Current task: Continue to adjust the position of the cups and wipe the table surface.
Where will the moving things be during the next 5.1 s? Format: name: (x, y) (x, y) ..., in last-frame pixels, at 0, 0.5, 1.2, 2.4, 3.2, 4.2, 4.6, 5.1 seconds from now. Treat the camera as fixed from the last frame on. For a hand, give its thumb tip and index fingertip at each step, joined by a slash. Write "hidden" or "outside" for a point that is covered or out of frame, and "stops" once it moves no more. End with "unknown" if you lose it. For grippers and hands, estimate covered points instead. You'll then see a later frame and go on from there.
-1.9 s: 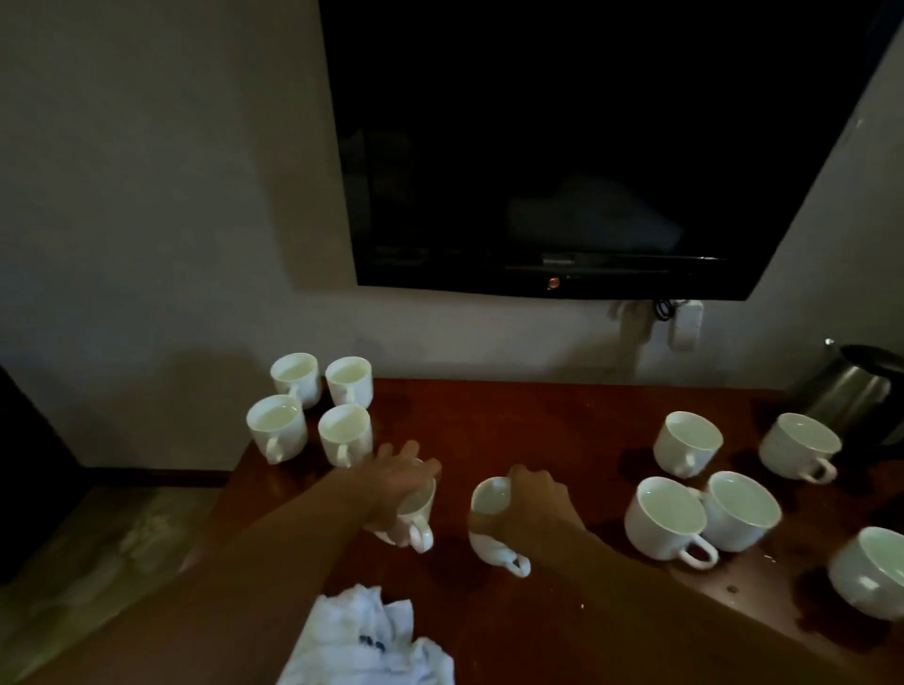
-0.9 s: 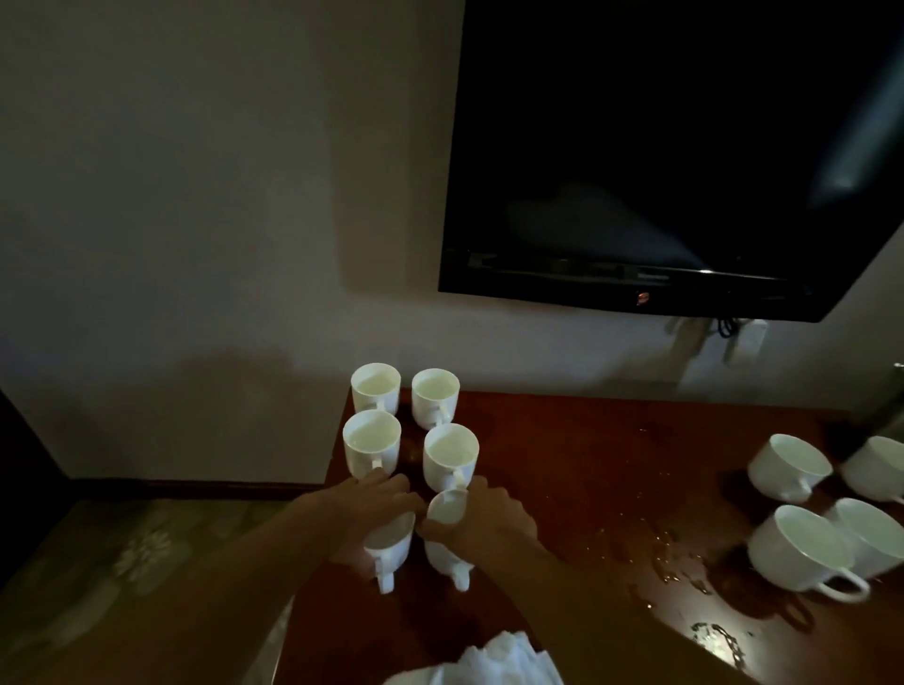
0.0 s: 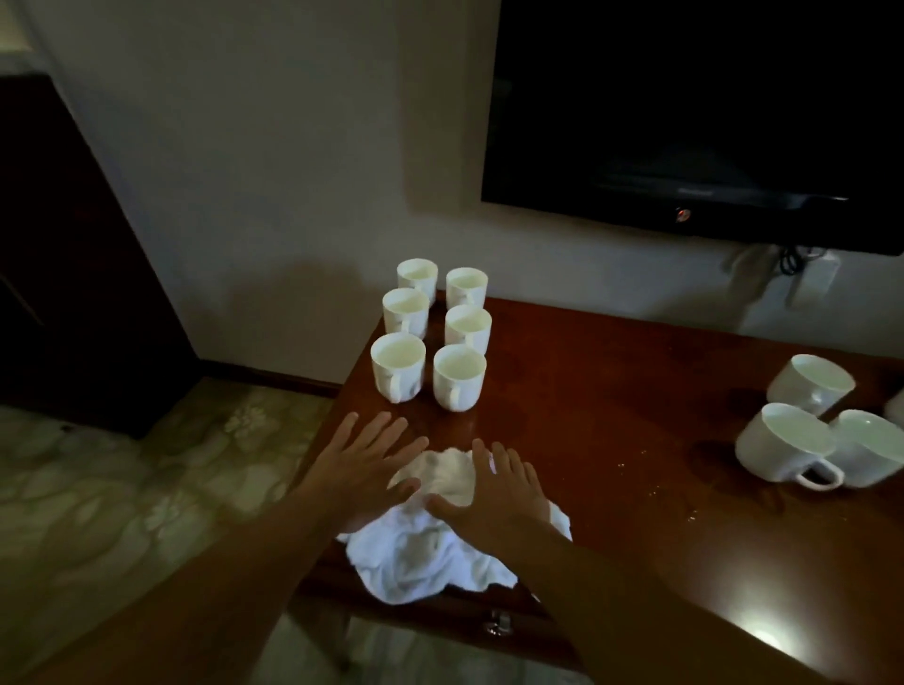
white cloth: (445, 530) (446, 520) (575, 488) (582, 372) (627, 551) (617, 386) (621, 381) (628, 377)
left hand: (409, 485)/(398, 470) (426, 510)/(424, 473) (565, 462)/(559, 448) (579, 348)/(569, 334) (625, 527)/(609, 487) (608, 358)/(598, 345) (607, 385)/(593, 366) (678, 391)/(668, 369)
right hand: (427, 490)/(480, 432) (441, 499)/(460, 443) (592, 451)/(605, 418) (590, 349)/(600, 329) (655, 533)/(658, 483) (628, 355)/(632, 342) (635, 375)/(654, 351) (724, 378)/(748, 349)

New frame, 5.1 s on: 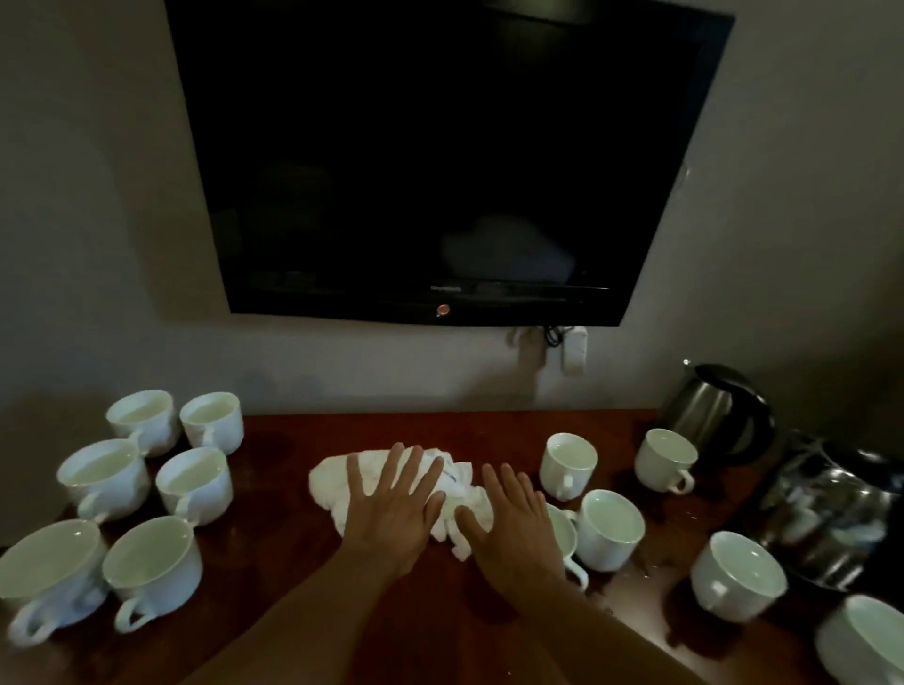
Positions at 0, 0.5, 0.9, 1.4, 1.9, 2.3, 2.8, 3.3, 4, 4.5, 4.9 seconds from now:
white ceramic cup: (559, 541) (559, 541) (559, 541) (550, 549) (463, 567) outside outside outside outside hidden hidden
white ceramic cup: (607, 530) (607, 530) (607, 530) (602, 533) (555, 531) (362, 621) outside outside outside (139, 675) (139, 675)
left hand: (429, 517)/(427, 485) (567, 516)/(552, 462) (590, 546)/(557, 488) (582, 542)/(556, 506) (501, 549)/(475, 504) (306, 669)/(294, 588) outside/(35, 652) outside/(64, 643) outside/(88, 580) (353, 545)/(353, 478) (562, 497)/(542, 439)
right hand: (461, 499)/(488, 455) (586, 495)/(610, 454) (578, 516)/(600, 475) (582, 539)/(590, 487) (534, 541)/(542, 490) (322, 654)/(345, 559) outside/(120, 625) outside/(72, 643) outside/(101, 597) (390, 598)/(387, 490) (600, 528)/(586, 443)

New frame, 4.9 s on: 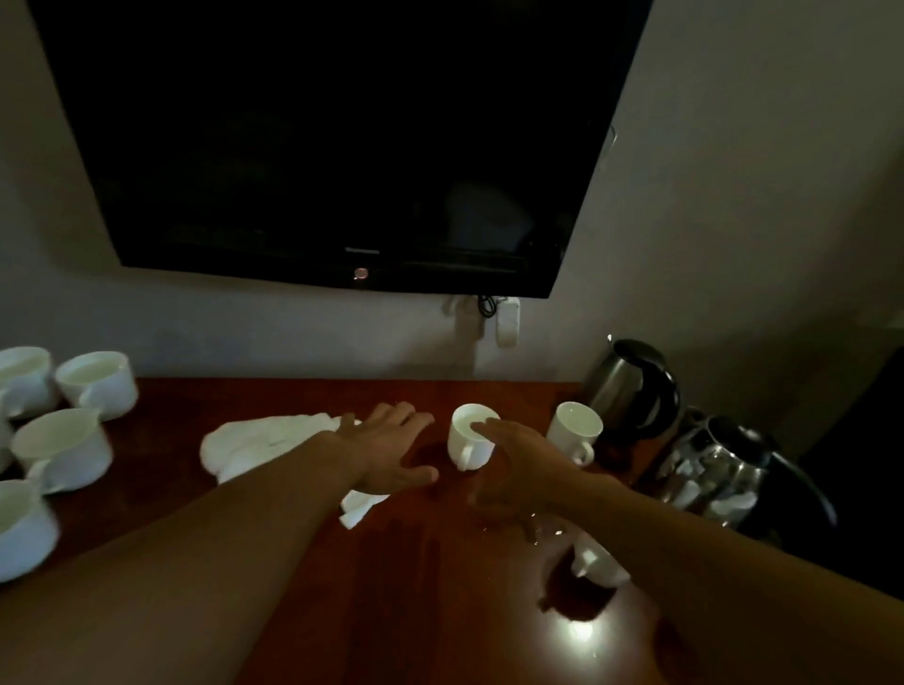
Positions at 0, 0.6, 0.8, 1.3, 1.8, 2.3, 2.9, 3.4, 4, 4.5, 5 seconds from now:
white ceramic cup: (472, 436) (472, 436) (479, 438) (371, 400) (208, 407) (182, 410) (167, 403) (162, 394) stops
white cloth: (282, 455) (282, 455) (282, 455) (282, 455) (282, 455) (296, 468) (306, 472) (351, 483) (443, 513) (479, 540) (479, 540)
left hand: (436, 469)/(431, 409) (503, 453)/(493, 399) (490, 452)/(486, 408) (388, 416)/(377, 369) (225, 419)/(223, 378) (208, 413)/(197, 376) (188, 406)/(182, 364) (242, 400)/(228, 361) (372, 433)/(362, 399) (458, 405)/(455, 381) (596, 425)/(578, 392)
right hand: (470, 499)/(473, 415) (524, 440)/(519, 382) (513, 441)/(505, 382) (425, 421)/(426, 365) (274, 427)/(292, 376) (210, 460)/(239, 414) (226, 467)/(241, 416) (277, 471)/(291, 424) (389, 495)/(395, 446) (483, 456)/(487, 409) (596, 498)/(603, 443)

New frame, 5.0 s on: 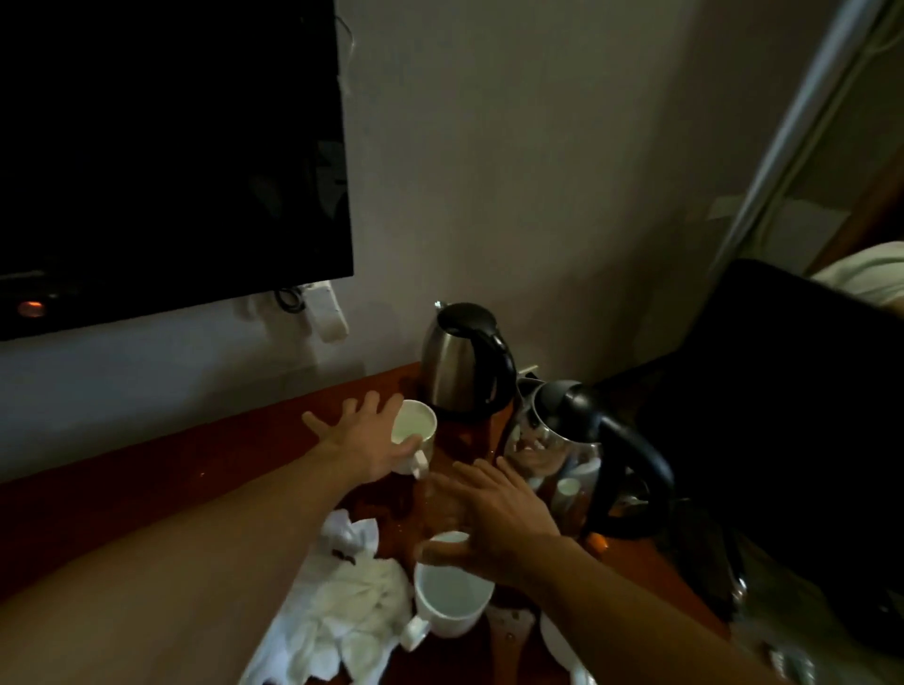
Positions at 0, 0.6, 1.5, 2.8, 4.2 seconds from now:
white ceramic cup: (411, 434) (419, 435) (34, 556) outside outside
white ceramic cup: (452, 586) (444, 584) (181, 567) outside outside
left hand: (421, 432)/(400, 391) (434, 441)/(434, 404) (50, 560)/(52, 497) outside (336, 524)/(321, 463)
right hand: (415, 547)/(424, 459) (402, 593)/(429, 527) (123, 624)/(163, 534) outside (412, 612)/(422, 500)

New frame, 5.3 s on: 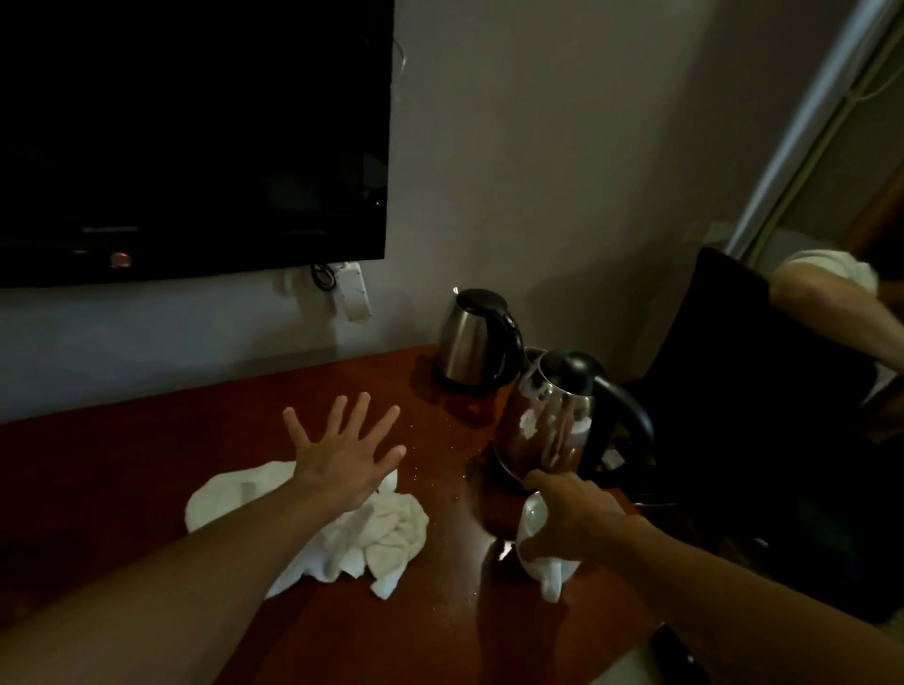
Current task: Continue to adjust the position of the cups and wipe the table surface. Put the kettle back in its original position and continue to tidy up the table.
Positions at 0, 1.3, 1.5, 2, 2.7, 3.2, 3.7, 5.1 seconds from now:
white ceramic cup: (545, 544) outside outside outside outside stops
white cloth: (318, 525) (318, 525) (318, 525) (318, 525) (318, 525) (318, 525) (304, 488) (271, 377)
left hand: (402, 442)/(396, 397) outside outside outside (113, 425)/(111, 369) (280, 492)/(274, 443) (277, 457)/(269, 427) (427, 321)/(419, 288)
right hand: (518, 547)/(521, 485) outside outside outside (147, 450)/(193, 381) (289, 527)/(316, 461) (283, 477)/(301, 423) (443, 338)/(451, 299)

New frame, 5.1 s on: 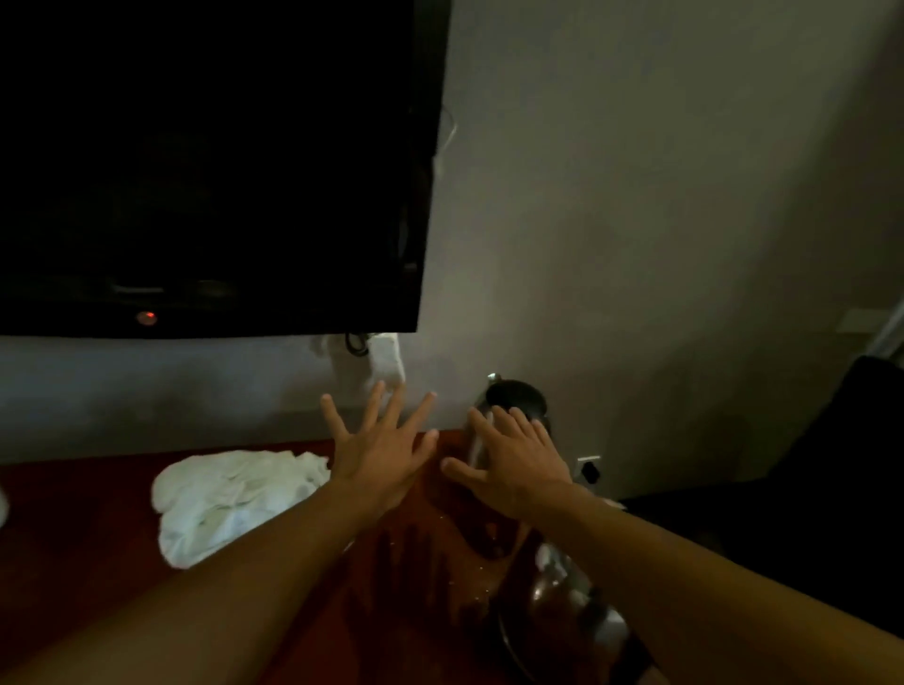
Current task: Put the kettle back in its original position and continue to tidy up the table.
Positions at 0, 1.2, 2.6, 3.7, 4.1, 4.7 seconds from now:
brushed steel kettle with black handle: (508, 424) (509, 430) outside hidden hidden hidden
left hand: (432, 428)/(431, 383) (499, 454)/(542, 371) (149, 657)/(170, 449) outside outside/(149, 457) (616, 660)/(687, 504)
right hand: (445, 456)/(470, 400) (504, 441)/(528, 369) (186, 585)/(203, 443) outside outside/(239, 483) outside/(690, 545)

